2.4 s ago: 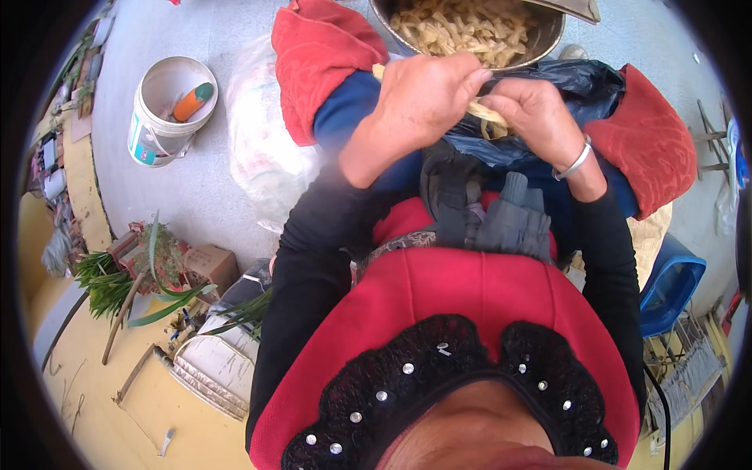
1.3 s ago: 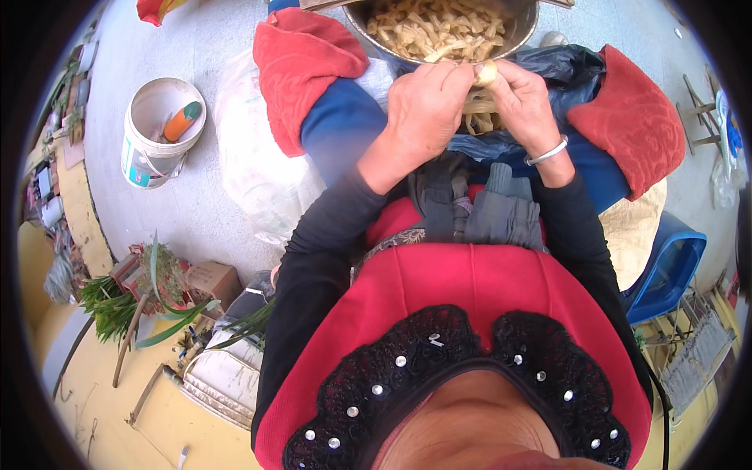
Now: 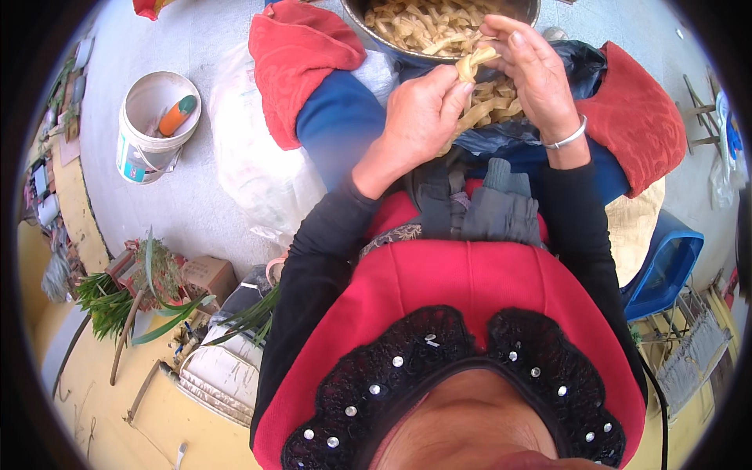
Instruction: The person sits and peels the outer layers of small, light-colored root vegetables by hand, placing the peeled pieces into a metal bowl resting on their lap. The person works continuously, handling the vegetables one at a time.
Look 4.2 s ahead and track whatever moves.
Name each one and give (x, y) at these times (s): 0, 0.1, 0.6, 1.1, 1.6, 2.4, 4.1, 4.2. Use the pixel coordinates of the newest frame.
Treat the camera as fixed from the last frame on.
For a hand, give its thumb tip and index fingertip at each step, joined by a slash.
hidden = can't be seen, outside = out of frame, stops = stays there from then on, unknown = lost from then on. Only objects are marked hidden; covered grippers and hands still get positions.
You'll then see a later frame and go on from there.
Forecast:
long pale yellow strip: (469, 68) (470, 72) (468, 93) (471, 103) outside (425, 43) (462, 88) (461, 93)
left hand: (468, 86)/(465, 84) (466, 88)/(463, 77) (451, 98)/(450, 93) (474, 96)/(469, 100) outside outside (433, 66)/(446, 100) (434, 70)/(447, 102)
right hand: (514, 34)/(487, 23) (500, 47)/(487, 41) (492, 99)/(500, 98) (482, 97)/(485, 86) outside outside (480, 88)/(483, 83) (480, 95)/(482, 89)

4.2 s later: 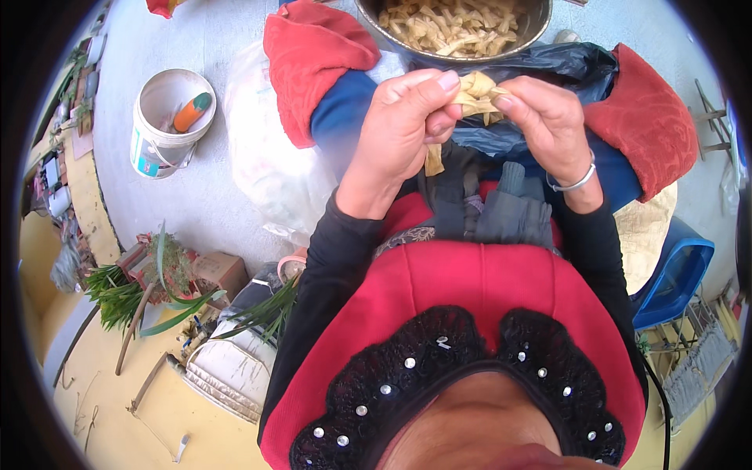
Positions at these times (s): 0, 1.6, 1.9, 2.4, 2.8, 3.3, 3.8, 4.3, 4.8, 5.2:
long pale yellow strip: (474, 94) (496, 45) (486, 81) (489, 85) (489, 70) (486, 84) (471, 104) (480, 106) (455, 55) (429, 55)
left hand: (446, 70)/(459, 103) (506, 74)/(508, 60) (460, 94)/(471, 77) (488, 98)/(490, 66) (483, 71)/(494, 85) (469, 97)/(468, 86) (454, 107)/(453, 116) (481, 102)/(479, 118) outside outside
right hand: (492, 96)/(495, 90) (495, 42)/(487, 26) (478, 81)/(474, 85) (488, 89)/(477, 82) (503, 49)/(496, 43) (497, 81)/(495, 73) (495, 109)/(497, 95) (495, 107)/(502, 99) outside outside

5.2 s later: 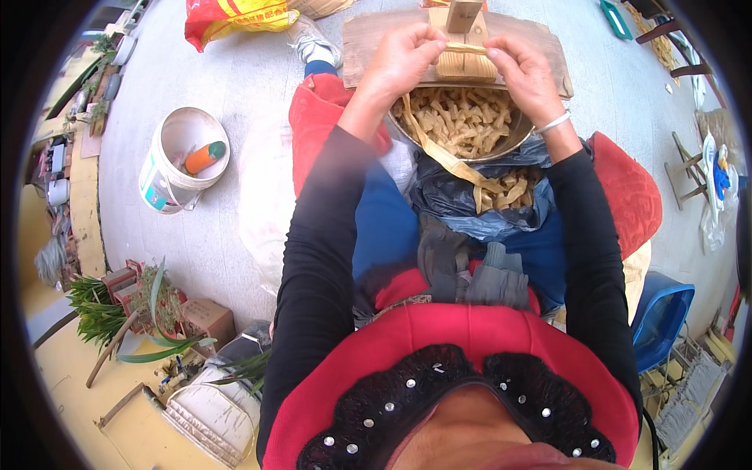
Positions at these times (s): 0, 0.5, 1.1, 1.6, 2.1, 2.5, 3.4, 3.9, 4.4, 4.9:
long pale yellow strip: (437, 153) (441, 147) (452, 139) (509, 125) (486, 110) (473, 160) (485, 157) (479, 158) (473, 182) (440, 179)
left hand: (443, 45)/(447, 44) (433, 46)/(430, 48) (461, 101)/(458, 118) (514, 151)/(519, 124) (483, 145)/(490, 136) (455, 165)/(469, 145) (464, 163)/(476, 171) (463, 171)/(460, 161) (467, 175)/(465, 178) (452, 106)/(458, 103)
right hand: (490, 53)/(487, 48) (480, 59)/(479, 54) (464, 132)/(473, 136) (507, 117)/(491, 96) (482, 109)/(477, 95) (469, 155)/(453, 157) (505, 141)/(499, 133) (491, 169)/(490, 153) (477, 181)/(482, 164) (495, 98)/(484, 99)

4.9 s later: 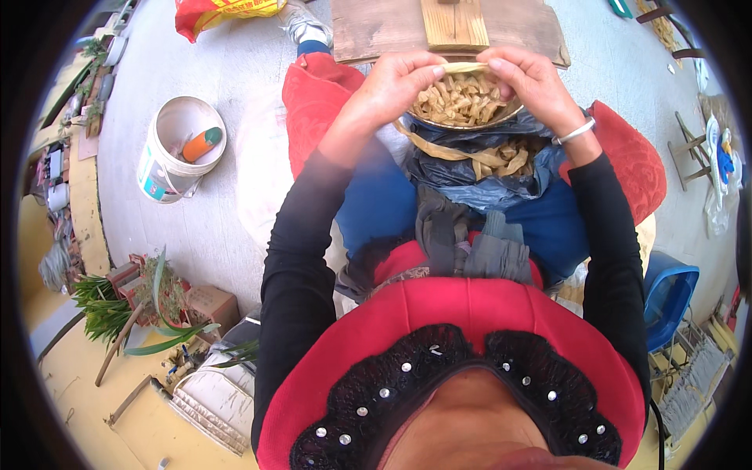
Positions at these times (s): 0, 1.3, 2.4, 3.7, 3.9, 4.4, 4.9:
long pale yellow strip: (435, 148) (442, 139) (471, 130) (464, 121) (471, 126) (388, 155) (434, 160)
left hand: (444, 75)/(450, 72) (445, 81)/(449, 100) (453, 138)/(460, 124) (456, 139)/(451, 130) (453, 141)/(456, 121) (376, 138)/(380, 138) (454, 101)/(459, 99)
right hand: (487, 65)/(477, 67) (450, 126)/(461, 134) (468, 130)/(460, 139) (498, 101)/(482, 91) (486, 129)/(482, 125) (541, 148)/(547, 153) (484, 94)/(476, 95)

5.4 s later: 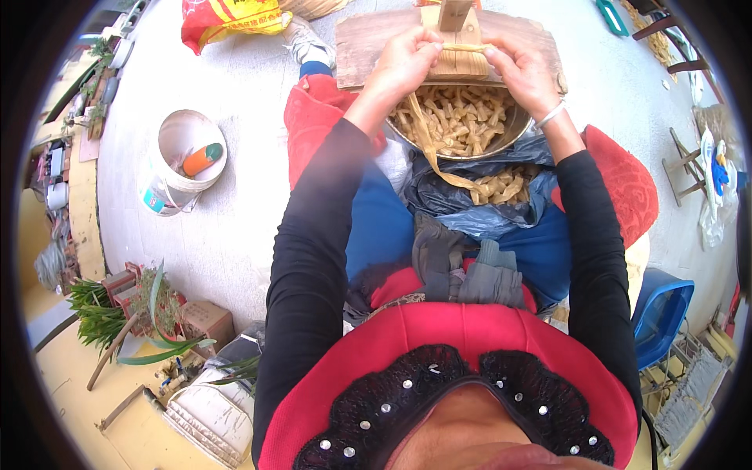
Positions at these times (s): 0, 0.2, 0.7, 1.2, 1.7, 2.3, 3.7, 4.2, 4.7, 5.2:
long pale yellow strip: (428, 143) (428, 142) (445, 184) (450, 210) (477, 201) (469, 179) (473, 138) (457, 142) (465, 155) (463, 152)
left hand: (439, 46)/(442, 47) (437, 47)/(433, 46) (465, 107)/(472, 122) (471, 170)/(478, 160) (472, 210)/(480, 216) (470, 197)/(472, 203) (469, 155)/(469, 140) (459, 159)/(461, 165) (462, 169)/(462, 186) (460, 166)/(458, 190)
right hand: (486, 51)/(483, 46) (476, 55)/(476, 47) (456, 90)/(463, 86) (476, 153)/(482, 156) (484, 177)/(485, 179) (477, 108)/(472, 106) (487, 158)/(470, 168) (481, 162)/(469, 156) (471, 188)/(468, 168) (475, 193)/(472, 171)

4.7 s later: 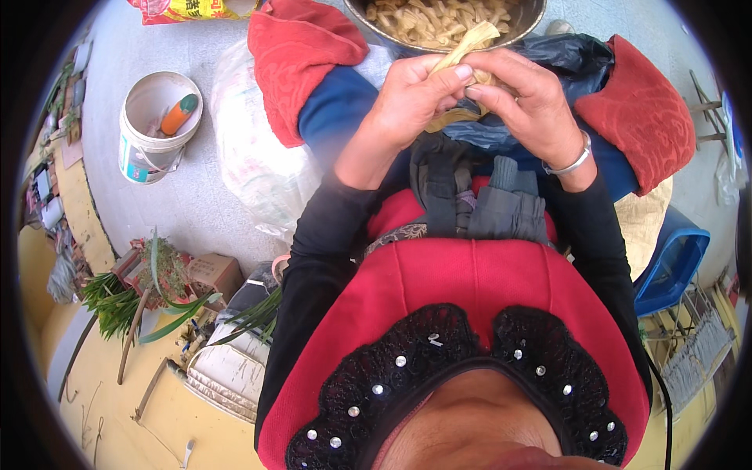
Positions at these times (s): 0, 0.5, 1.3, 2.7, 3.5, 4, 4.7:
long pale yellow strip: (465, 47) (462, 42) (453, 53) outside (491, 21) outside (479, 4)
left hand: (463, 63)/(465, 84) (459, 60)/(460, 89) (470, 62)/(472, 70) outside (471, 28)/outside (497, 8)/(488, 2) (464, 22)/(461, 13)
right hand: (476, 86)/(470, 61) (482, 92)/(476, 65) (468, 29)/(465, 2) outside (490, 17)/(459, 13) (496, 10)/outside outside

